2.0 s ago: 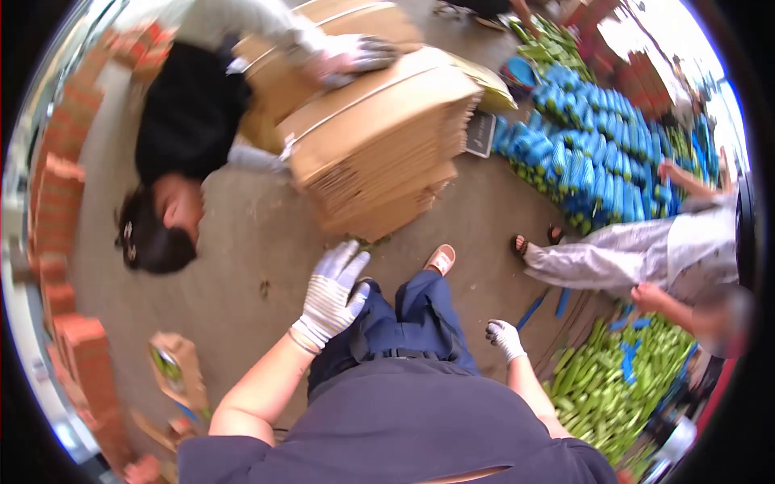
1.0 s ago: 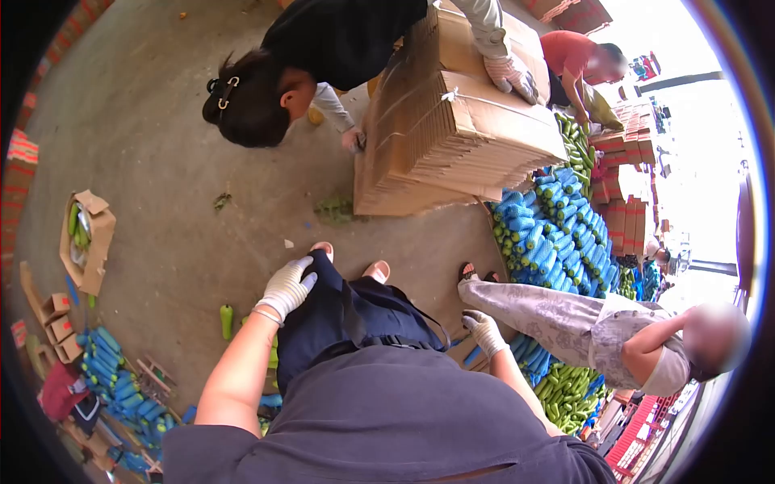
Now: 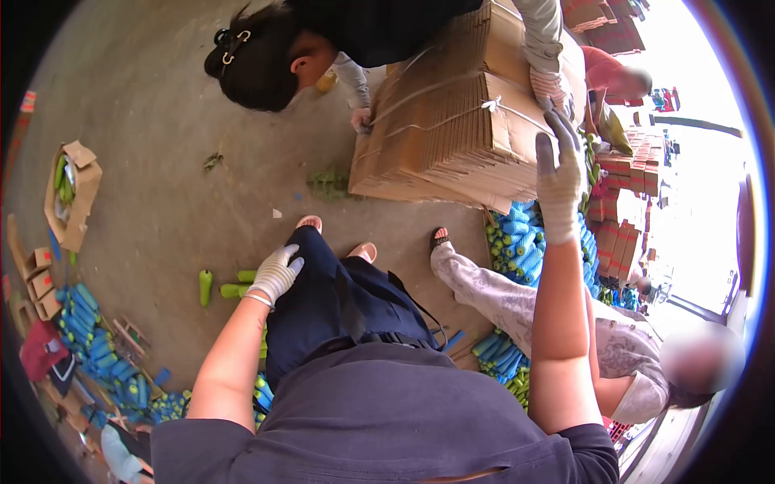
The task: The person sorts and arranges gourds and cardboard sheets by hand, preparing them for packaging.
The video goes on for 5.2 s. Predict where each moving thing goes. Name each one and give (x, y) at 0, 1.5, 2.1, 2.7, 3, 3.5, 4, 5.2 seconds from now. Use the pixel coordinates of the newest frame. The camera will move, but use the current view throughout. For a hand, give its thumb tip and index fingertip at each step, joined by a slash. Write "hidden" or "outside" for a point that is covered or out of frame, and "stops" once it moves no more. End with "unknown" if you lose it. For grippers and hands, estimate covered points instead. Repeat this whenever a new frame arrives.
strapped bundle of flattened cardboard: (490, 151) (490, 151) (490, 151) (490, 151) (479, 163) (474, 157) (460, 189) (425, 225)
left hand: (299, 262)/(294, 246) (399, 133)/(399, 125) (404, 130)/(401, 138) (402, 141)/(396, 152) (405, 164)/(399, 175) (405, 176)/(393, 182) (355, 238)/(353, 243) (401, 301)/(383, 298)
right hand: (545, 138)/(552, 118) (520, 133)/(521, 112) (520, 132)/(521, 113) (517, 133)/(520, 113) (522, 153)/(524, 131) (514, 162)/(523, 140) (512, 244)/(528, 217) (401, 310)/(415, 278)

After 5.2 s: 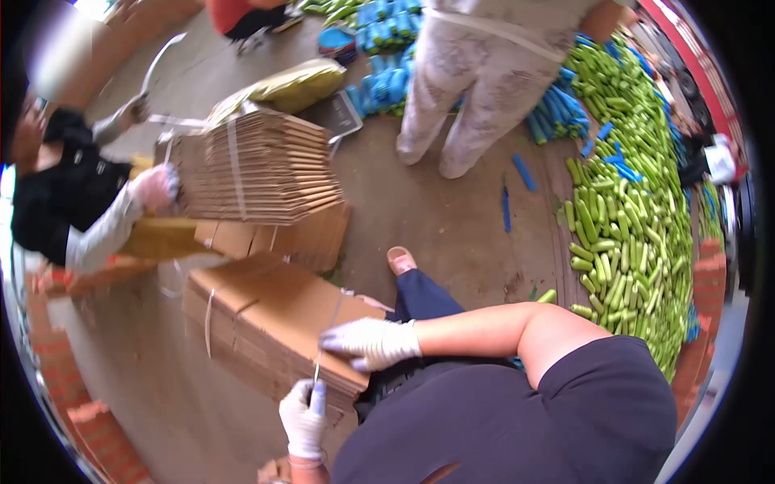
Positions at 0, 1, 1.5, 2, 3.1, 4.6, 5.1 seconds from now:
strapped bundle of flattened cardboard: (285, 324) (513, 237) (577, 257) (532, 287) (528, 287) (534, 286) (525, 272)
left hand: (320, 384)/(319, 390) (520, 313)/(507, 320) (595, 286)/(588, 275) (431, 326)/(416, 319) (404, 325)/(394, 323) (427, 315)/(413, 311) (414, 276)/(397, 272)
right hand: (352, 362)/(326, 343) (515, 322)/(511, 311) (550, 304)/(543, 297) (543, 312)/(542, 319) (545, 313)/(541, 319) (545, 311)/(539, 314) (531, 303)/(527, 301)

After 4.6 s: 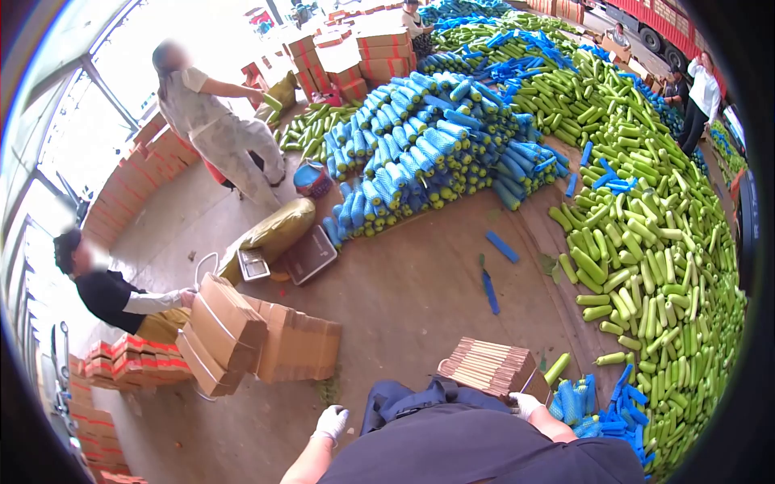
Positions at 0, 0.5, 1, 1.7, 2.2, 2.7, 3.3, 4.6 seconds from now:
strapped bundle of flattened cardboard: (494, 371) (491, 358) (474, 291) (476, 216) (468, 203) (462, 201) (465, 213) (469, 213)
left hand: (348, 412)/(343, 409) (342, 382)/(336, 379) (310, 304)/(309, 308) (335, 265)/(333, 271) (356, 226)/(354, 231) (351, 209)/(346, 213) (349, 215)/(345, 219) (356, 214)/(353, 218)
right hand: (511, 395)/(507, 398) (500, 388)/(499, 386) (489, 324)/(486, 331) (490, 237)/(489, 242) (482, 211)/(483, 217) (477, 209)/(478, 218) (483, 227)/(481, 236) (485, 232)/(484, 238)

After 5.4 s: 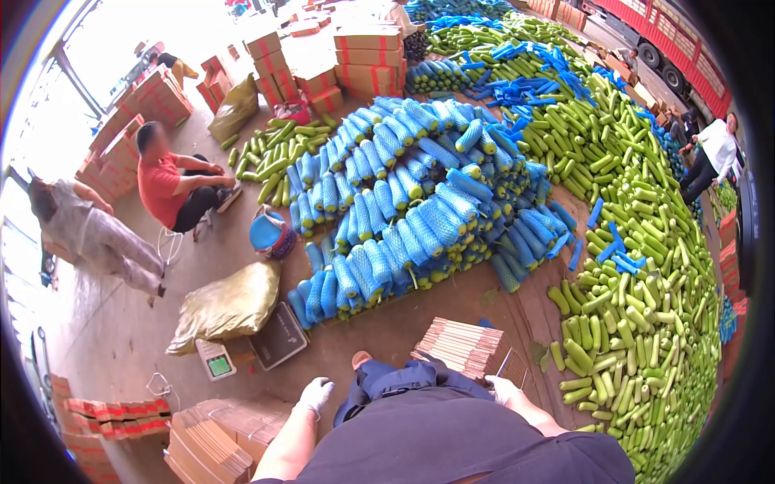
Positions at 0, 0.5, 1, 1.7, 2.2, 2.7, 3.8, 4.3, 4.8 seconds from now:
strapped bundle of flattened cardboard: (465, 348) (466, 349) (466, 349) (467, 350) (485, 361) (477, 357) (482, 340) (458, 323) (341, 341)
right hand: (487, 377)/(483, 382) (487, 379)/(483, 384) (487, 380)/(483, 383) (486, 376)/(482, 380) (488, 375)/(487, 381) (484, 377)/(480, 382) (464, 349)/(465, 356) (405, 379)/(416, 378) (365, 383)/(366, 365)

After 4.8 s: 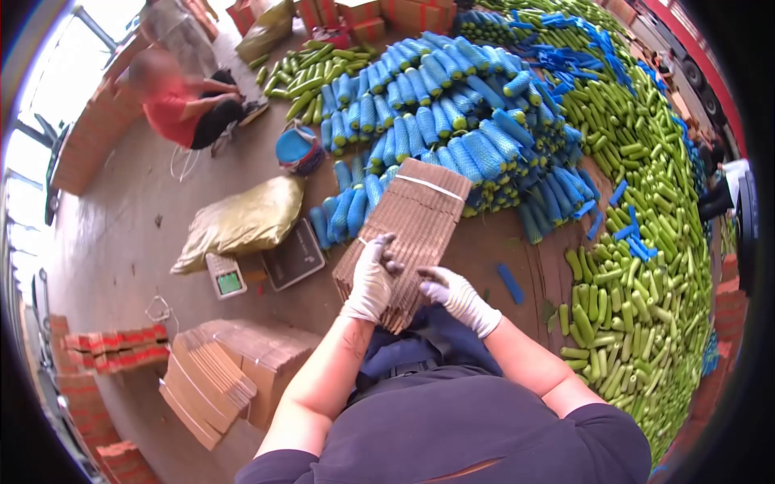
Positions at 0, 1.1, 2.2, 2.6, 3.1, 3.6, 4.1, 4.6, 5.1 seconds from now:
strapped bundle of flattened cardboard: (403, 240) (337, 311) (373, 284) (366, 295) stops
left hand: (382, 238)/(391, 239) (295, 326)/(309, 329) (352, 307)/(356, 311) (351, 313)/(355, 317) (350, 322)/(353, 327) stops
right hand: (425, 289)/(422, 271) (506, 287)/(507, 287) (518, 289)/(517, 295) (519, 294)/(518, 300) (520, 297)/(519, 300) (519, 293)/(517, 298) (522, 300)/(521, 306) (517, 300)/(517, 304) (521, 298)/(520, 299)

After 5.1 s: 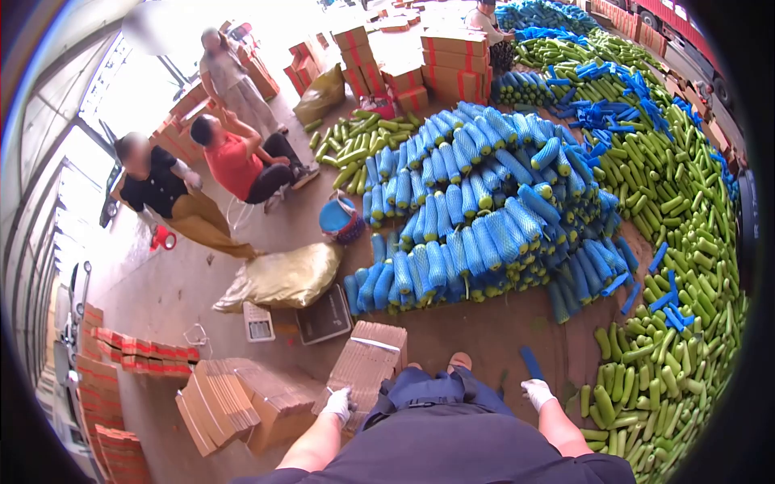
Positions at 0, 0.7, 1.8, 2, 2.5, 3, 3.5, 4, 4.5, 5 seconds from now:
strapped bundle of flattened cardboard: (363, 369) (347, 387) (326, 404) (324, 398) (305, 368) (303, 363) (305, 358) (306, 355) (306, 349) (305, 345)
left hand: (348, 385)/(349, 390) (335, 405)/(339, 409) (318, 422)/(318, 428) (317, 416)/(319, 421) (308, 395)/(313, 397) (293, 385)/(297, 389) (296, 381)/(300, 384) (298, 377)/(302, 381) (299, 374)/(302, 378) (297, 369)/(301, 374)
right hand: (520, 385)/(521, 386) (512, 377)/(513, 378) (446, 358)/(454, 357) (442, 340)/(450, 340) (423, 285)/(431, 287) (415, 299)/(422, 301) (424, 296)/(430, 298) (434, 293)/(442, 295) stops

